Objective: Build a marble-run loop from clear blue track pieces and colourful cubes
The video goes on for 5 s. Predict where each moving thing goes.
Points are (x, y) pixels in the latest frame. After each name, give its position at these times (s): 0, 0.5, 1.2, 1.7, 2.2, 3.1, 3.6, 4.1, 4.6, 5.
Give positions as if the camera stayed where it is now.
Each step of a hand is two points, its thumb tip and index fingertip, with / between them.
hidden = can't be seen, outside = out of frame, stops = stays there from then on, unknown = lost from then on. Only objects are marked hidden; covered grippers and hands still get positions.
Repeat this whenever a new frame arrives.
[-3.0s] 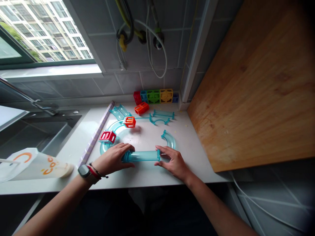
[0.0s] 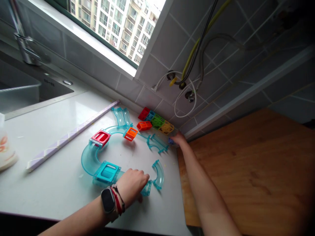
clear blue straight tube: (145, 187) (143, 186) (138, 185) (139, 185) (140, 186) (135, 183) stops
lavender cube: (172, 140) (158, 196) (158, 191) (157, 189) (155, 190) (154, 189) (155, 195) stops
red cube: (100, 138) (100, 138) (100, 138) (100, 138) (100, 138) (100, 138) (100, 138) (105, 138) (114, 135) (116, 134)
left hand: (140, 202)/(144, 184) (141, 193)/(146, 183) (142, 194)/(146, 184) (143, 194)/(146, 186) (137, 195)/(145, 181) (143, 192)/(149, 175) (96, 157)/(88, 131) (97, 146)/(100, 135) (92, 153)/(96, 142) (107, 190)/(109, 169)
right hand: (171, 135)/(175, 132) (158, 204)/(160, 188) (154, 204)/(161, 184) (153, 201)/(159, 181) (151, 204)/(159, 182) (154, 198)/(160, 179) (107, 147)/(114, 129) (106, 141)/(98, 136) (115, 139)/(107, 132) (117, 139)/(110, 132)

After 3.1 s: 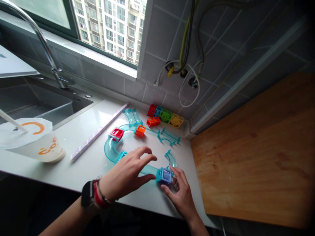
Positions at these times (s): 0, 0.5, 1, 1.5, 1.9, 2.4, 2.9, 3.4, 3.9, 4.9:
clear blue square plate: hidden hidden hidden (107, 145) (102, 144) (102, 144) (102, 144) (102, 144) (106, 143) (125, 130)
clear blue square plate: hidden (118, 169) (118, 169) (118, 169) (119, 168) (102, 146) (123, 145) (126, 131) (126, 131) (130, 126)
red cube: (117, 134) (117, 134) (119, 135) (126, 132) (128, 131) (127, 135) (124, 136) stops
left hand: (152, 176)/(156, 162) (114, 151)/(106, 131) (114, 142)/(115, 134) (111, 148)/(112, 140) (125, 176)/(124, 160) (104, 153)/(103, 140) (123, 149)/(125, 142) (106, 143)/(107, 136) (110, 146)/(109, 136) (129, 132)/(128, 121)
right hand: (166, 184)/(171, 168) (119, 141)/(124, 127) (120, 137)/(114, 134) (128, 135)/(120, 130) (129, 136)/(123, 130) (133, 137)/(122, 131) (126, 156)/(125, 138) (123, 133)/(130, 132) (122, 135)/(130, 132) (127, 131)/(128, 123)

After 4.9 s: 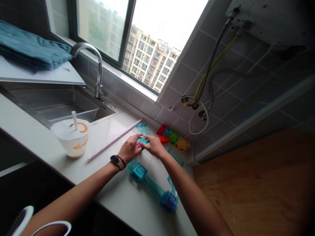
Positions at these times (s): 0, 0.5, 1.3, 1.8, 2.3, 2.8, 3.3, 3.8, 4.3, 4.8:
clear blue curved half-tube: (172, 184) (172, 184) (172, 184) (172, 184) (172, 184) (172, 184) (172, 184) (172, 184) (173, 185) (186, 184)
clear blue square plate: (144, 140) (142, 141) (161, 143) (161, 146) (157, 145) stops
left hand: (142, 145)/(144, 136) (140, 149)/(140, 139) (142, 152)/(139, 137) (142, 151)/(139, 139) (142, 151)/(138, 137) (138, 153)/(136, 136) (135, 153)/(127, 136) (163, 204)/(172, 187) (168, 208)/(175, 190) (177, 166)/(180, 161)
right hand: (140, 144)/(142, 136) (138, 145)/(139, 138) (159, 144)/(164, 143) (157, 150)/(161, 143) (179, 143)/(178, 144) (182, 162)/(181, 158) (182, 165)/(183, 161) (186, 171)/(186, 169) (180, 184)/(178, 185) (191, 182)/(189, 179)

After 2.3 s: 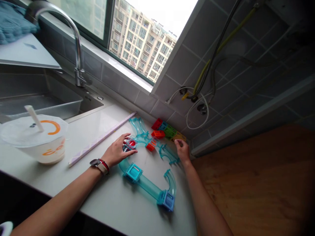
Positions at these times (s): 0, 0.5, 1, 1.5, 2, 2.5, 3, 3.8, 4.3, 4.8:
clear blue curved half-tube: (171, 181) (171, 181) (171, 181) (171, 181) (170, 182) (183, 180) (186, 181) (187, 183) (188, 181) (173, 191)
clear blue curved half-tube: (166, 155) (166, 155) (166, 155) (166, 155) (166, 155) (166, 155) (170, 157) (169, 156) (121, 189) (151, 199)
left hand: (136, 150)/(131, 134) (132, 151)/(128, 132) (128, 154)/(118, 133) (160, 206)/(170, 187) (165, 209)/(172, 189) (174, 164)/(177, 158) (169, 159)/(176, 154) (180, 159)/(177, 156) (132, 171)/(137, 179) (155, 179)/(156, 173)
right hand: (176, 139)/(175, 139) (178, 157)/(178, 153) (178, 161)/(180, 156) (183, 167)/(183, 165) (176, 181)/(175, 182) (188, 179)/(185, 175) (189, 182)/(188, 179) (192, 181)/(187, 179) (197, 183)/(190, 179) (174, 200)/(171, 185)

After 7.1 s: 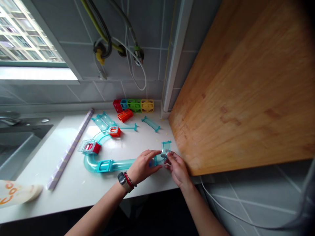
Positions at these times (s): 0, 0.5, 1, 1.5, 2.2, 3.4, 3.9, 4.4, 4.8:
clear blue curved half-tube: (165, 152) (165, 152) (163, 151) (160, 150) (160, 151) (159, 160) (165, 156) (160, 156) (161, 156)
clear blue curved half-tube: (162, 157) (162, 157) (161, 155) (158, 154) (156, 158) (156, 162) (162, 159) (157, 158) (158, 158)
left hand: (162, 167)/(164, 153) (164, 168)/(165, 153) (162, 169)/(160, 152) (158, 167)/(156, 152) (158, 168)/(155, 154) (155, 168)/(158, 153) (148, 165)/(151, 156) (152, 164)/(153, 156) (154, 164)/(152, 157)
right hand: (168, 153)/(166, 153) (169, 153)/(166, 154) (167, 156)/(161, 155) (164, 155)/(159, 155) (162, 159)/(156, 156) (162, 165)/(156, 154) (166, 161)/(160, 155) (159, 164)/(156, 158) (158, 163)/(154, 157)

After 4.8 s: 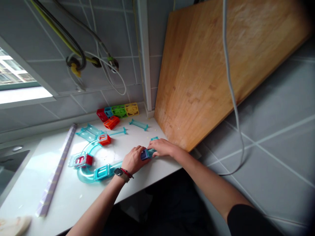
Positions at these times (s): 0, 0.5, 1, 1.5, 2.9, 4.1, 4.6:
long orange block: (112, 123) (112, 123) (112, 123) (112, 123) (116, 122) (152, 134) (152, 134)
left hand: (149, 158)/(146, 153) (151, 158)/(146, 152) (150, 158)/(147, 152) (149, 159)/(146, 153) (152, 162)/(147, 154) (144, 138)/(154, 128) (150, 141)/(157, 131)
right hand: (153, 157)/(148, 152) (152, 157)/(147, 153) (157, 151)/(158, 137) (150, 139)/(153, 140) (110, 122)/(111, 120) (152, 140)/(158, 132) (150, 142)/(155, 145)

